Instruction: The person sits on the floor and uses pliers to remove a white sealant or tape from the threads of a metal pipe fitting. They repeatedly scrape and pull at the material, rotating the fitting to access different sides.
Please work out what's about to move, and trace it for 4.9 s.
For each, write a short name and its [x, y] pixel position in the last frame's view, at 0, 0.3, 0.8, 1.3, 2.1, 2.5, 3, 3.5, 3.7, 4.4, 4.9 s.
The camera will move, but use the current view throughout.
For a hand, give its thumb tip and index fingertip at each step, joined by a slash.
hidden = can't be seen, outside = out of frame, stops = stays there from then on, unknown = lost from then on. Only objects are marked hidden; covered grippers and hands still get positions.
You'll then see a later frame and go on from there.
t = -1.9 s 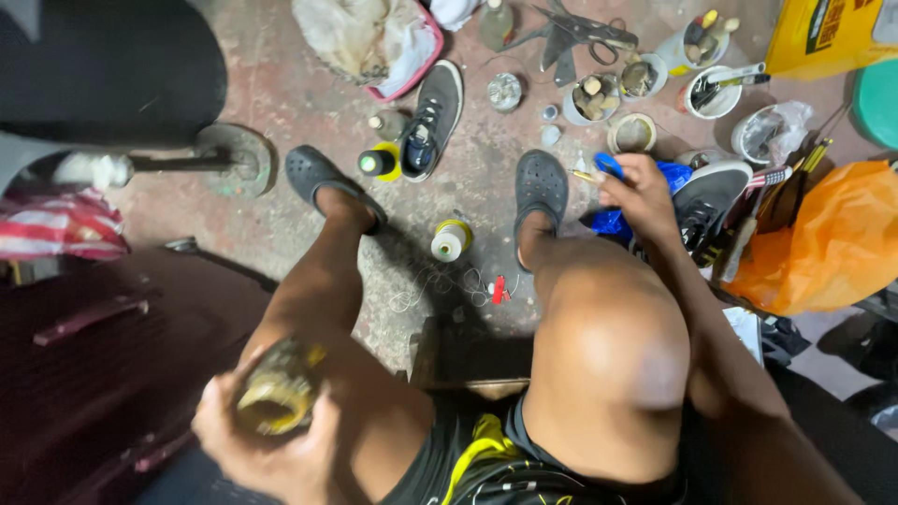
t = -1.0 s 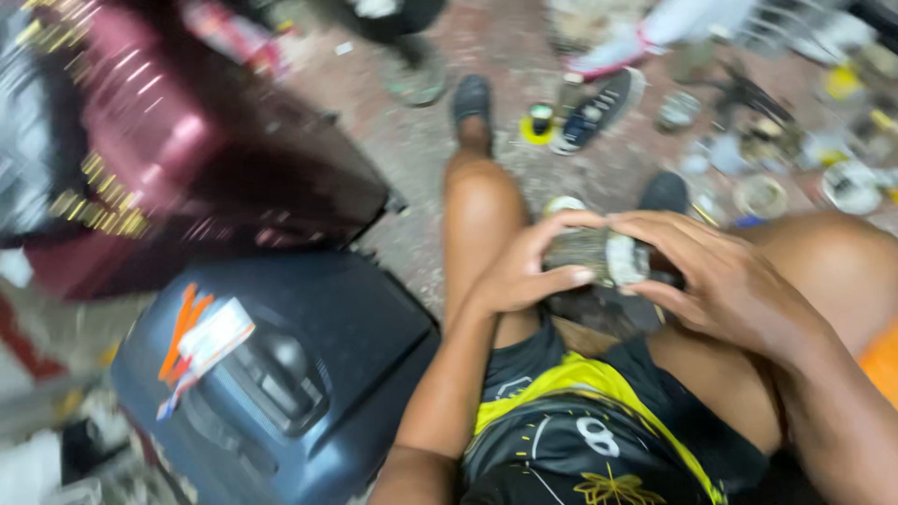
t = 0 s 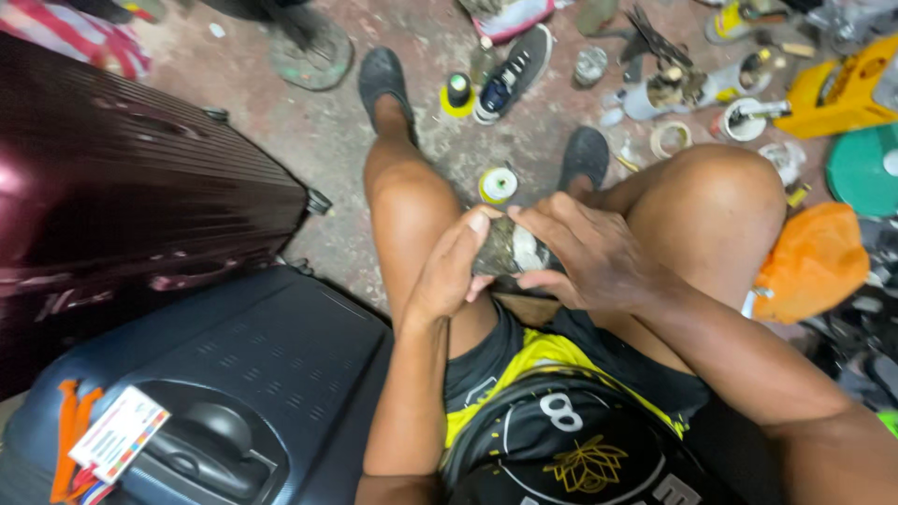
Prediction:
glue-crusted glass jar: [495, 247] [511, 236] [522, 234] [526, 229] [520, 230] [492, 251] [513, 230] [500, 234] [495, 236] [492, 232] [498, 247]
white-crusted jar lid with blue inside: [528, 248] [548, 229] [551, 223] [558, 212] [595, 186] [727, 133] [563, 216] [565, 208] [548, 227] [539, 229] [532, 242]
left hand: [479, 222]/[507, 231] [499, 221]/[518, 224] [497, 201]/[533, 226] [496, 200]/[532, 216] [483, 194]/[543, 222] [457, 221]/[509, 220] [511, 261]/[499, 195] [527, 255]/[492, 204] [507, 254]/[489, 205] [512, 246]/[486, 201] [523, 263]/[497, 220]
right hand: [521, 279]/[523, 209] [530, 242]/[547, 200] [545, 218]/[536, 170] [553, 210]/[545, 158] [636, 143]/[565, 166] [783, 95]/[680, 122] [562, 245]/[557, 185] [564, 240]/[551, 176] [556, 253]/[544, 191] [534, 259]/[530, 205] [525, 266]/[533, 207]

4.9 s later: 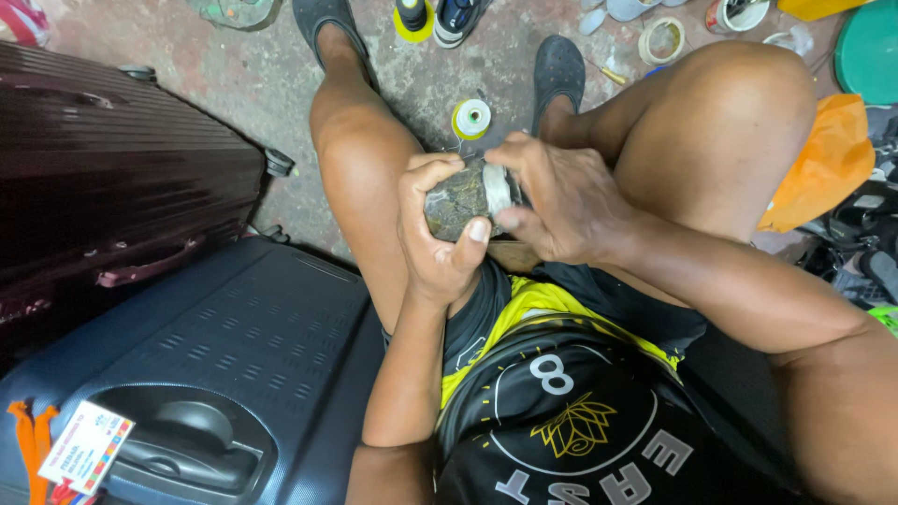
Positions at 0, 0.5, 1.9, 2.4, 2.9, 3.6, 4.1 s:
glue-crusted glass jar: [456, 202] [463, 187] [538, 142] [593, 185] [585, 160] [556, 203] [614, 118]
white-crusted jar lid with blue inside: [498, 191] [498, 177] [584, 123] [594, 172] [559, 138] [529, 181] [590, 93]
left hand: [485, 219]/[455, 168] [475, 186]/[463, 162] [485, 233]/[451, 130] [588, 204]/[535, 207] [503, 174]/[504, 186] [589, 211]/[536, 167] [569, 148]/[548, 142]
right hand: [492, 220]/[496, 148] [495, 202]/[502, 145] [541, 195]/[580, 70] [565, 231]/[585, 135] [548, 225]/[574, 85] [575, 154]/[551, 134] [632, 144]/[608, 45]

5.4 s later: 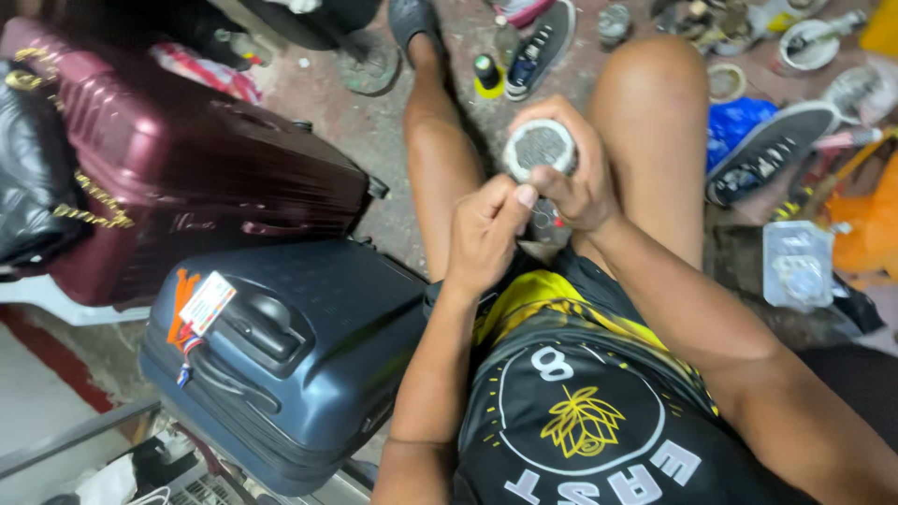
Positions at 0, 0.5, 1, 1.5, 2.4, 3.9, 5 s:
glue-crusted glass jar: [542, 161] [519, 159] [508, 141] [515, 151] [559, 94] [536, 131] [528, 114]
white-crusted jar lid with blue inside: [540, 149] [520, 132] [508, 116] [512, 125] [575, 63] [537, 119] [528, 99]
left hand: [524, 190]/[518, 223] [506, 191]/[513, 227] [484, 153]/[494, 165] [446, 171]/[457, 203] [518, 138]/[510, 114] [525, 156]/[495, 173] [527, 148]/[505, 168]
right hand: [534, 179]/[519, 132] [530, 122]/[503, 126] [516, 103]/[495, 119] [528, 100]/[492, 128] [600, 48]/[568, 64] [532, 132]/[531, 124] [512, 113]/[522, 89]

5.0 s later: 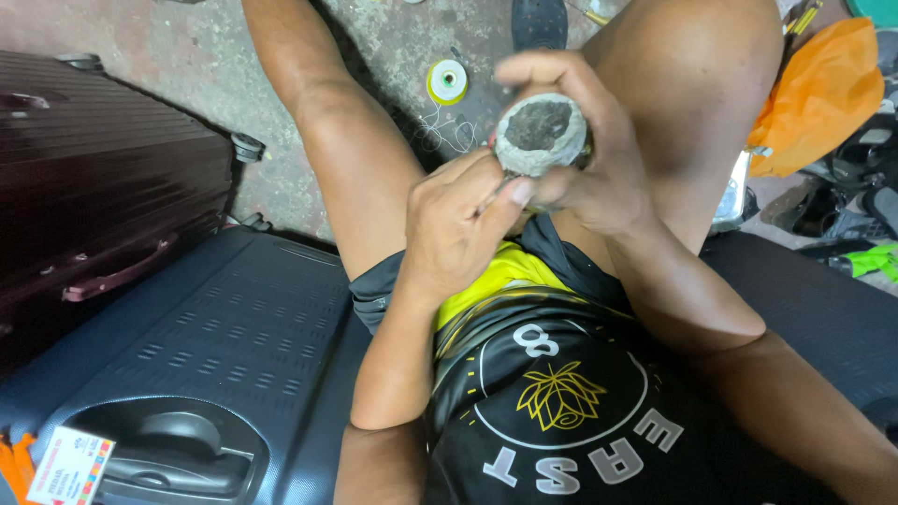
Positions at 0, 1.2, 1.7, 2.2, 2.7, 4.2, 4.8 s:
glue-crusted glass jar: [542, 157] [544, 162] [530, 188] [492, 197] [434, 189] [532, 212] [560, 334]
white-crusted jar lid with blue inside: [540, 132] [544, 120] [523, 155] [486, 175] [426, 171] [532, 200] [561, 322]
left hand: [525, 183]/[489, 204] [444, 166]/[435, 160] [503, 212]/[476, 155] [475, 219]/[449, 175] [444, 212]/[423, 218] [526, 255]/[499, 268] [537, 372]/[501, 379]
right hand: [537, 182]/[509, 94] [559, 136]/[515, 112] [522, 172]/[506, 140] [488, 176]/[466, 148] [432, 191]/[414, 131] [501, 251]/[501, 195] [565, 345]/[539, 335]

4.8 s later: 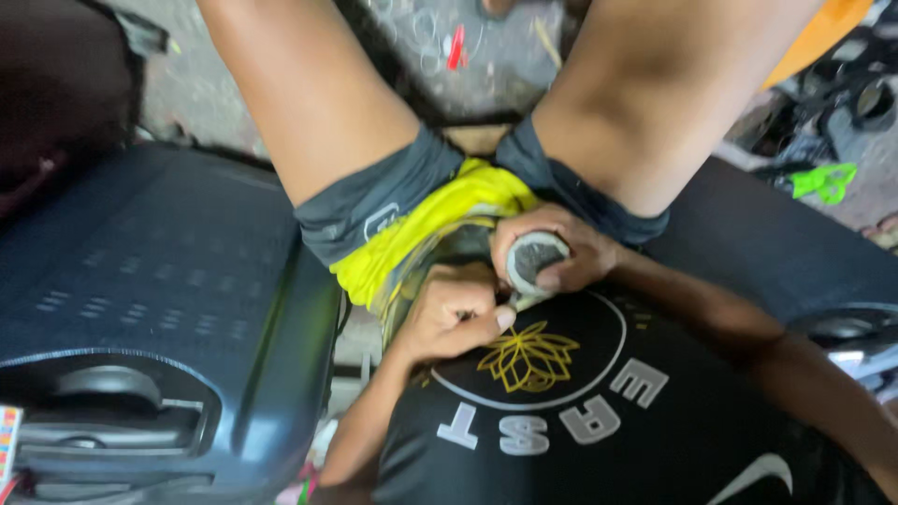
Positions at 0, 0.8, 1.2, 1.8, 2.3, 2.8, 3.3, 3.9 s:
glue-crusted glass jar: [536, 275] [511, 168] [503, 156] [486, 162] [471, 171] [437, 166] [443, 174] [459, 183]
white-crusted jar lid with blue inside: [537, 262] [518, 135] [494, 129] [454, 151] [454, 152] [431, 140] [417, 138] [445, 145]
left hand: [509, 315]/[470, 322] [509, 213]/[451, 184] [479, 177]/[470, 147] [443, 186]/[460, 150] [445, 191]/[449, 167] [428, 184]/[417, 205] [439, 186]/[432, 150] [415, 165]/[451, 113]
right hand: [543, 289]/[512, 275] [549, 125]/[484, 127] [550, 76]/[475, 113] [463, 180]/[456, 132] [483, 152]/[435, 105] [405, 161]/[405, 134] [444, 98]/[410, 121] [496, 64]/[414, 118]

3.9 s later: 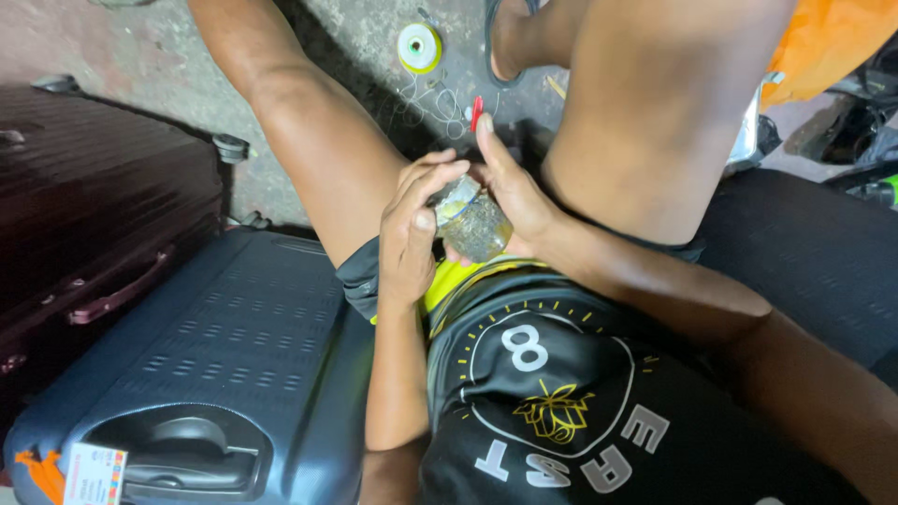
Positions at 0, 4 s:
glue-crusted glass jar: [476, 227] [358, 124]
white-crusted jar lid with blue inside: [455, 198] [339, 98]
left hand: [419, 218]/[456, 171] [297, 71]/[359, 86]
right hand: [493, 124]/[431, 179] outside

